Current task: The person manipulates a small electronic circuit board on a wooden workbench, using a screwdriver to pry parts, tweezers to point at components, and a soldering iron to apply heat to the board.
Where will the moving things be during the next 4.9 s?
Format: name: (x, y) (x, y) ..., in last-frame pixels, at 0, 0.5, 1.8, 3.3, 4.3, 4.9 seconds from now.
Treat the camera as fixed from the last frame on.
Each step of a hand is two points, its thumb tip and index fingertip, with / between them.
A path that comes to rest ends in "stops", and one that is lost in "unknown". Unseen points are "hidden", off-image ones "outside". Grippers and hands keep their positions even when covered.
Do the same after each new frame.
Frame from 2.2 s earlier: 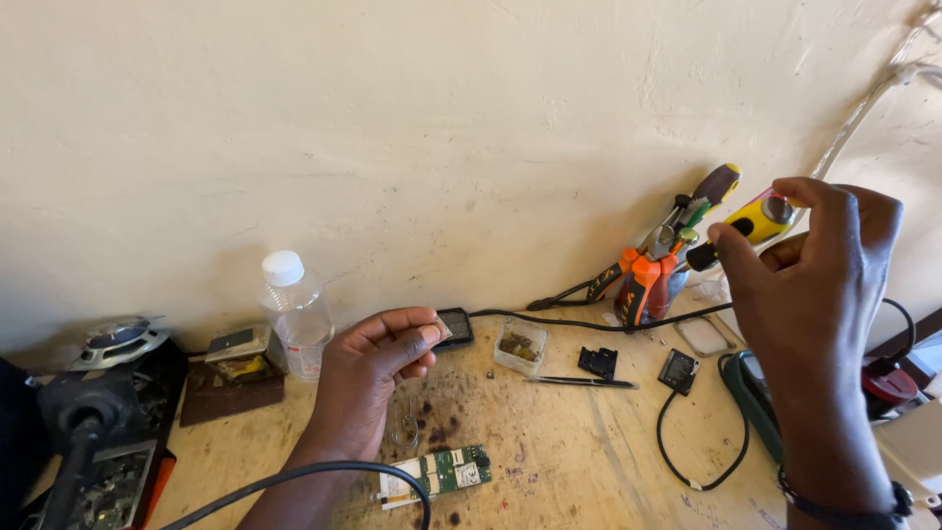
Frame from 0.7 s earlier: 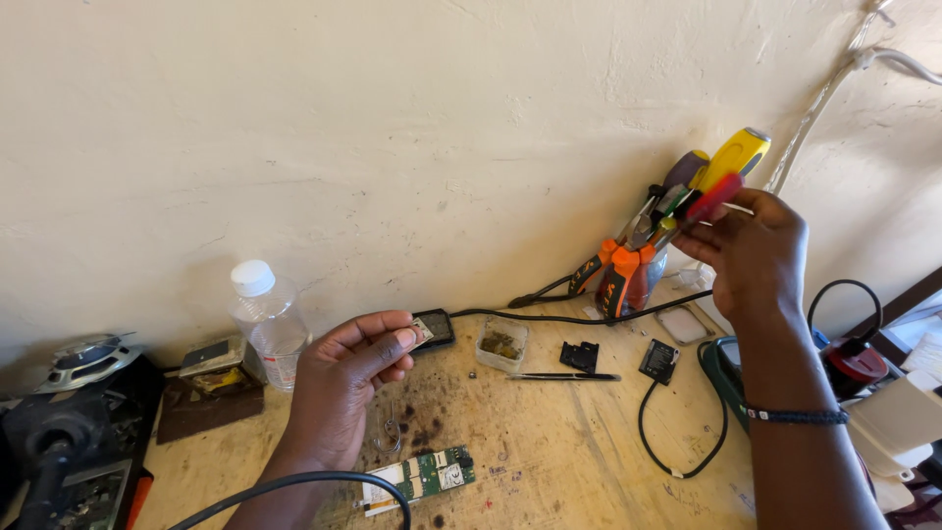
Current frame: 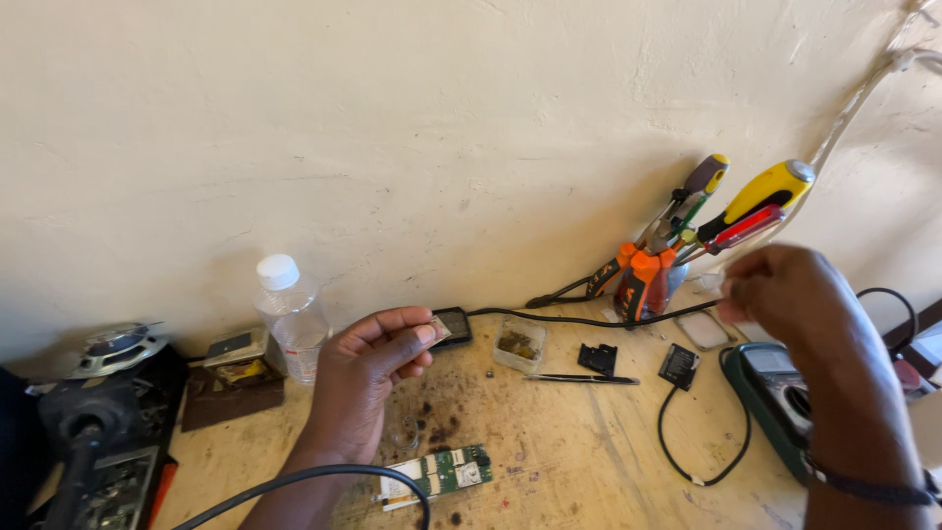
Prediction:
small white patterned plate: (437, 330) (461, 338) hidden (463, 334) (454, 321) (457, 325)
small steel scissors: hidden outside outside (488, 338) (481, 354) (480, 355)
left hand: (428, 336)/(431, 317) (463, 331)/(461, 319) (454, 320)/(452, 303) (456, 335)/(462, 321) (442, 321)/(432, 308) (448, 324)/(438, 312)
right hand: (736, 292)/(725, 289) (476, 320)/(469, 340) (14, 368)/(1, 373) (485, 344)/(474, 328) (485, 387)/(471, 345) (489, 386)/(475, 347)

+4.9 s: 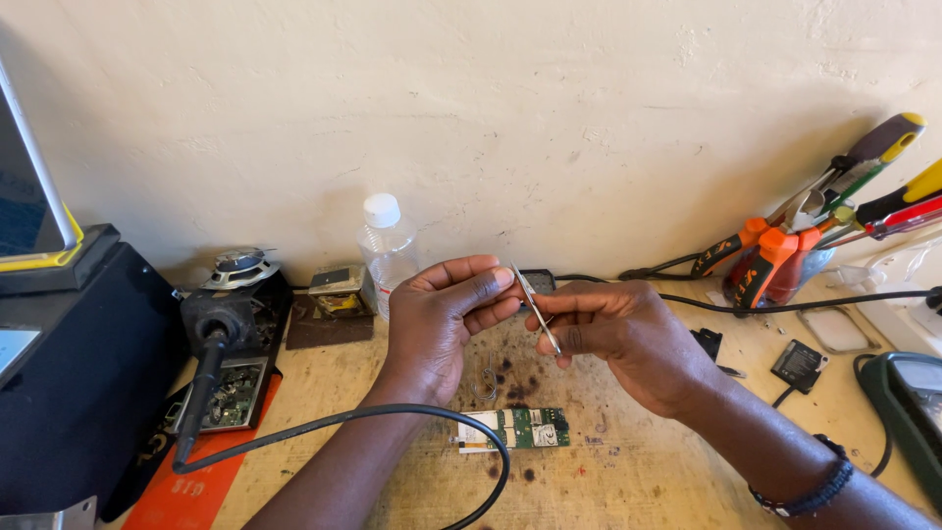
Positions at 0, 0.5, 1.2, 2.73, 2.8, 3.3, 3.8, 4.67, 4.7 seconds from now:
small steel scissors: (536, 312) (538, 313) (545, 308) (209, 295) (160, 298) outside outside hidden hidden
left hand: (506, 277)/(497, 265) (506, 278)/(498, 265) (505, 283)/(501, 270) (481, 271)/(479, 274) (478, 272)/(476, 272) (476, 280)/(476, 267) (517, 287)/(514, 268) (507, 284)/(500, 272) (507, 283)/(500, 272)
right hand: (542, 346)/(532, 306) (540, 346)/(532, 310) (561, 339)/(544, 306) (286, 280)/(255, 290) (228, 275)/(190, 293) (139, 289)/(85, 315) (554, 265)/(535, 259) (529, 291)/(516, 276) (528, 290)/(516, 276)

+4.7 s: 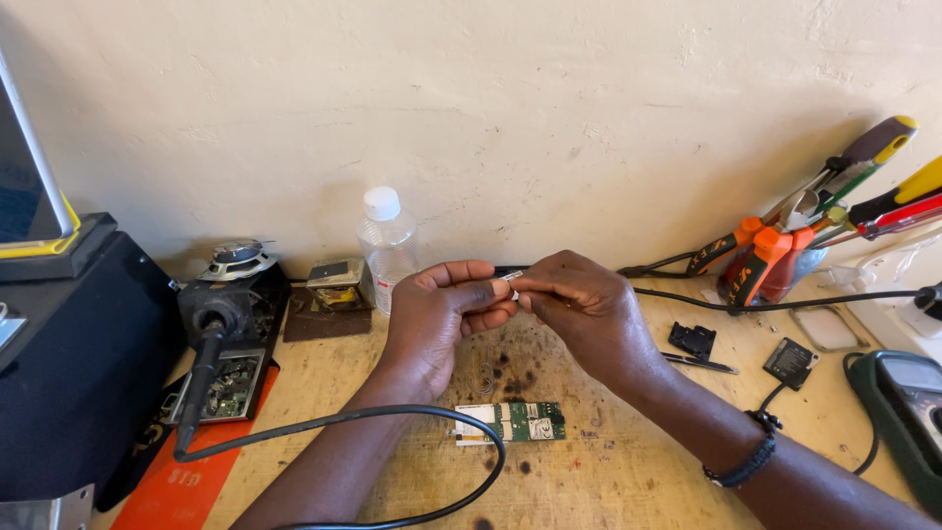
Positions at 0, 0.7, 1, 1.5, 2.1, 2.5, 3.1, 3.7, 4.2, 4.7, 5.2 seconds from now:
metal tweezers: (699, 364) (699, 364) (622, 358) (596, 331) (536, 299) (537, 303) stops
left hand: (501, 285)/(494, 273) (501, 285)/(500, 271) (503, 284)/(504, 269) (504, 287)/(510, 272) (508, 298)/(510, 275) (513, 303)/(512, 277) stops
right hand: (523, 292)/(510, 277) (655, 345)/(660, 350) (653, 358)/(656, 360) (598, 344)/(602, 329) (553, 313)/(532, 291) (553, 307)/(533, 293) stops

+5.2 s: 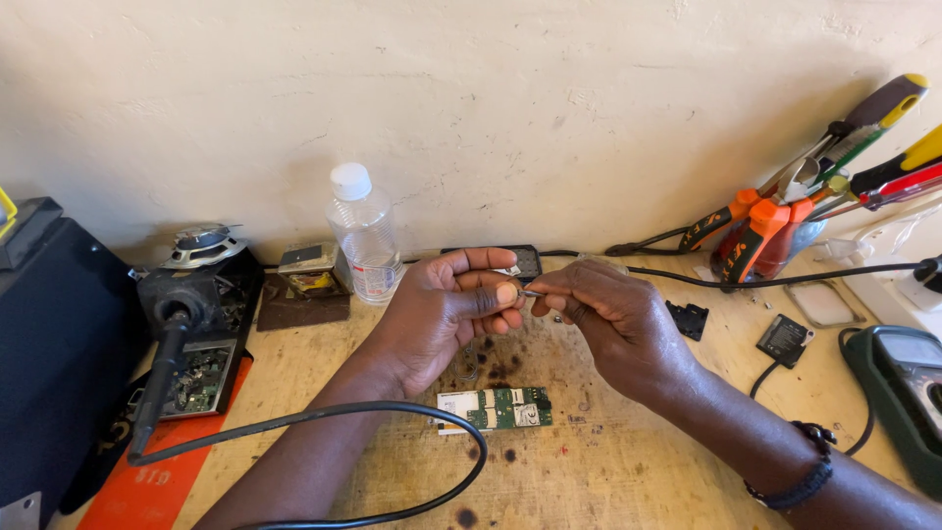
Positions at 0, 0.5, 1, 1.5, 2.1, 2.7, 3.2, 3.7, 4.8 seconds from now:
metal tweezers: (536, 294) (536, 295) (536, 296) (537, 298) hidden hidden hidden hidden (623, 349)
left hand: (510, 293)/(512, 265) (511, 294)/(512, 265) (512, 295)/(514, 266) (515, 296)/(516, 268) (500, 297)/(509, 276) (515, 333)/(518, 307) (509, 339)/(514, 312) (482, 330)/(492, 319) (363, 255)/(364, 278)
right hand: (554, 288)/(526, 279) (551, 288)/(524, 276) (551, 286)/(524, 281) (551, 288)/(525, 283) (576, 332)/(552, 331) (536, 340)/(517, 319) (530, 342)/(520, 330) (529, 345)/(517, 348) (417, 319)/(408, 319)

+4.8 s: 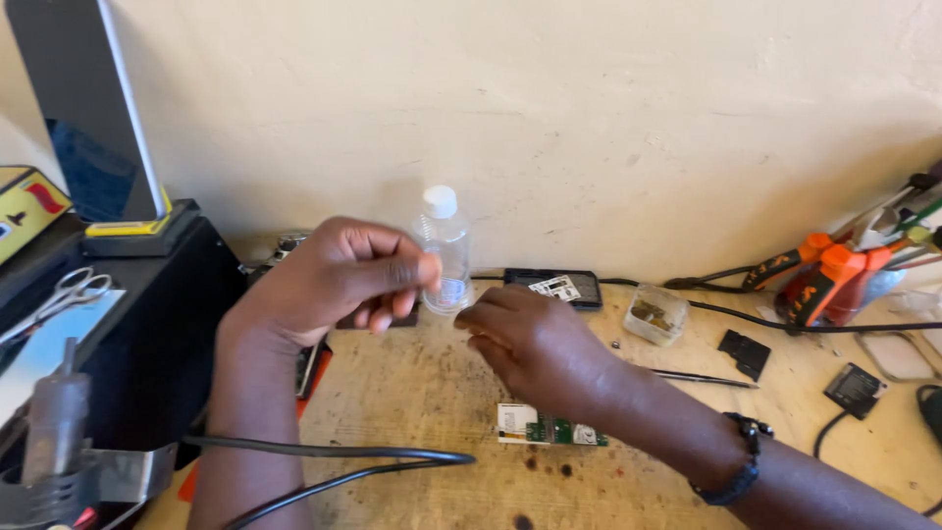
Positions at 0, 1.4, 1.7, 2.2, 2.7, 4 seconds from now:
black soldering iron: hidden (620, 218) (615, 250) (469, 281) (456, 285) (713, 298)
left hand: (433, 271)/(431, 291) (389, 235)/(370, 272) (392, 259)/(390, 296) (383, 287)/(370, 306) (383, 294)/(376, 313) (555, 409)/(510, 396)
right hand: (472, 334)/(463, 333) (671, 176)/(658, 201) (653, 211)/(645, 235) (443, 286)/(465, 274) (430, 295)/(448, 288) (727, 276)/(739, 290)

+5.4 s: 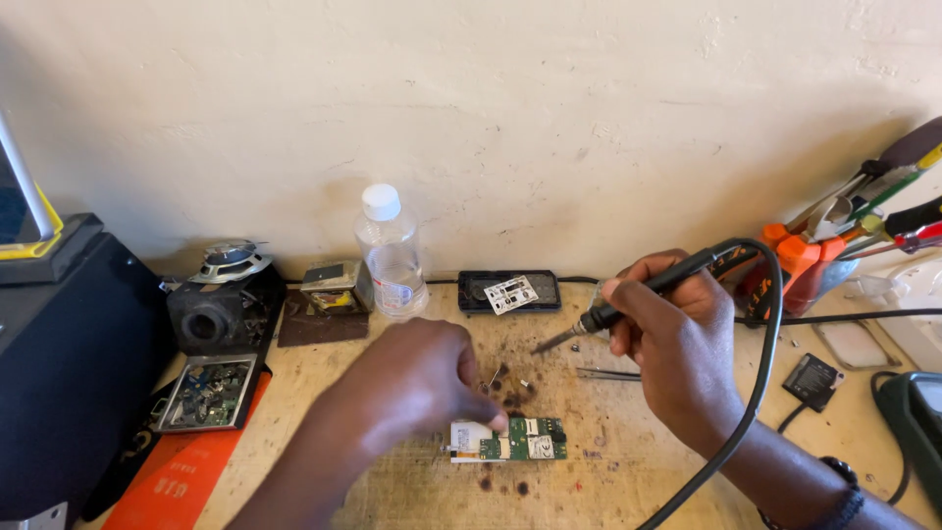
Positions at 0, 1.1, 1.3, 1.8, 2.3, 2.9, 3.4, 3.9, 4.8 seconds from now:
black soldering iron: (618, 306) (612, 318) (614, 315) (617, 312) (611, 319) (608, 318) (603, 315) stops
thin solder wire: (492, 380) hidden hidden (495, 392) (499, 376) (503, 374) (512, 370) stops
left hand: (509, 429)/(467, 405) (495, 368)/(500, 375) (512, 367)/(528, 369) (520, 365)/(517, 371) (464, 369)/(488, 384) (486, 381)/(486, 383) (508, 368)/(508, 370) stops
right hand: (608, 284)/(625, 294) (605, 287)/(626, 298) (613, 286)/(625, 296) (615, 281)/(631, 295) (606, 288)/(621, 300) (604, 284)/(623, 297) (603, 282)/(612, 287) stops

